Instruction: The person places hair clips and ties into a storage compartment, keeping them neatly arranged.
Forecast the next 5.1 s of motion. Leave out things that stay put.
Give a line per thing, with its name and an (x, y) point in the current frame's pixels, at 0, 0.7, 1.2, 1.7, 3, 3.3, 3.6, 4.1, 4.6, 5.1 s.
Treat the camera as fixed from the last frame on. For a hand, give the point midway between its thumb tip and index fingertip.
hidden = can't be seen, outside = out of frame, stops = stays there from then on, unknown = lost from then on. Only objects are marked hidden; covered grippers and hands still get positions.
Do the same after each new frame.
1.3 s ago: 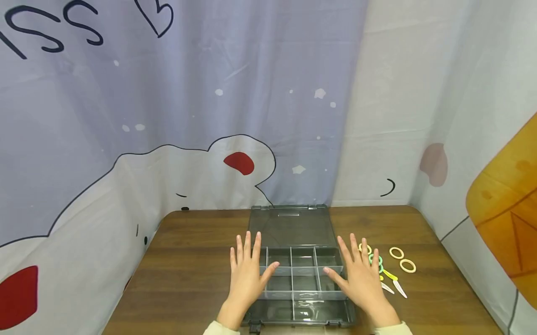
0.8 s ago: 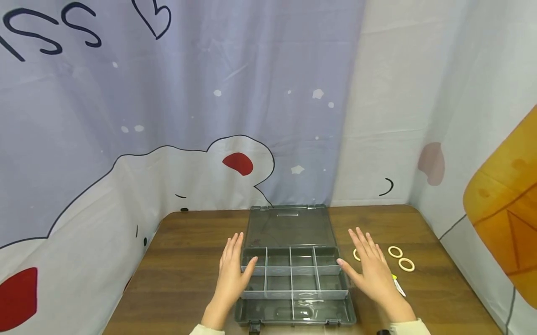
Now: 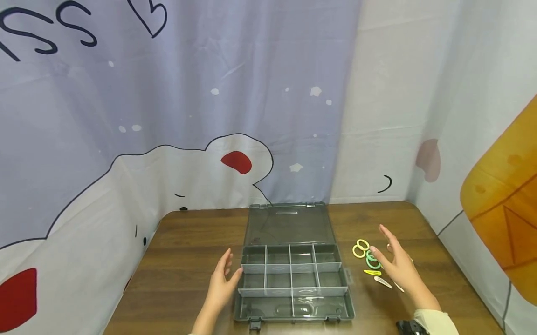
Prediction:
mint green hair tie: (373, 255) (373, 255) (373, 255) (373, 255) (372, 253) (373, 252) (375, 250) (370, 242) (350, 232) (328, 230)
left hand: (234, 258) (236, 273) (238, 275) (238, 278) stops
right hand: (371, 235) (379, 242) (375, 247) (370, 251) (370, 251) (372, 250) (373, 244) (369, 237) (351, 228) (328, 226)

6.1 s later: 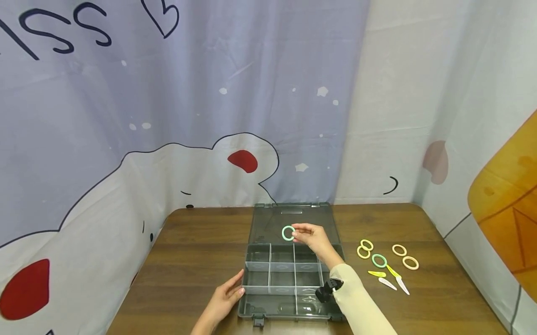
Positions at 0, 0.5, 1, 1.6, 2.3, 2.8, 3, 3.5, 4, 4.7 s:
mint green hair tie: (289, 233) (269, 237) (254, 244) (253, 249) (254, 250) (255, 257) (259, 259) stops
right hand: (289, 229) (269, 233) (255, 240) (253, 245) (254, 246) (253, 247) (253, 246) (262, 238) (286, 224) (328, 220)

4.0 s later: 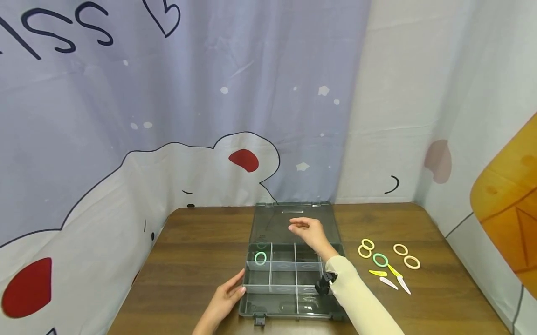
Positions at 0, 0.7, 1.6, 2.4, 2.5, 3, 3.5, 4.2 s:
mint green hair tie: (380, 260) (380, 260) (380, 260) (380, 260) (380, 260) (380, 259) (381, 256) (372, 245)
right hand: (287, 223) (329, 219) (368, 233) (379, 253) (378, 255) (376, 257) (377, 256) (371, 240)

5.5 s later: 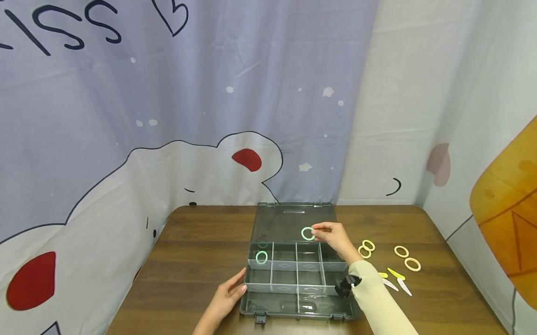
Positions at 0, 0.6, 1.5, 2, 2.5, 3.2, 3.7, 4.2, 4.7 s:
mint green hair tie: (308, 234) (285, 242) (280, 251) (280, 253) (285, 258) stops
right hand: (309, 229) (286, 237) (281, 246) (281, 247) (281, 245) (301, 231) (336, 222) (364, 230) (367, 241)

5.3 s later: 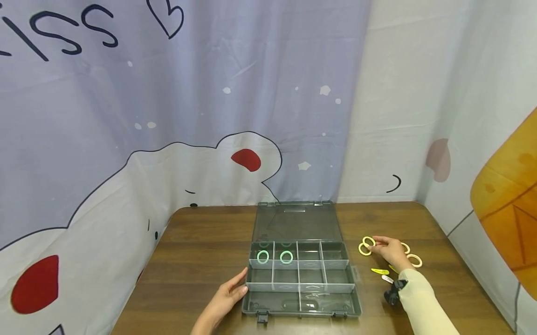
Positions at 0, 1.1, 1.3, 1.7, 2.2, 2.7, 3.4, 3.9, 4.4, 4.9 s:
pale yellow hair tie: (368, 242) (363, 238) (366, 242) (366, 240) (357, 233) (335, 233) (309, 245) (305, 248) (305, 250) (312, 259)
right hand: (367, 242) (365, 241) (365, 240) (364, 237) (358, 230) (336, 231) (310, 242) (306, 244) stops

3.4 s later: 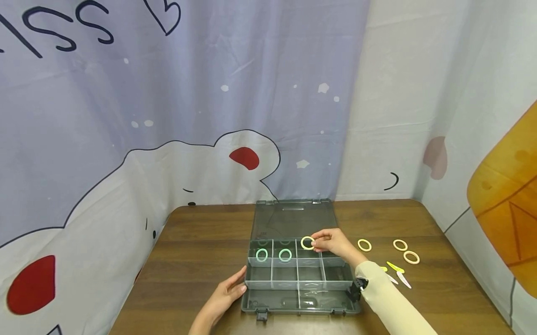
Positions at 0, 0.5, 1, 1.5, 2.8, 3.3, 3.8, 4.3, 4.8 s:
pale yellow hair tie: (308, 243) (304, 246) (304, 248) (311, 257) stops
right hand: (309, 240) (305, 243) (304, 244) (304, 243) (352, 225) (362, 233) (362, 243) stops

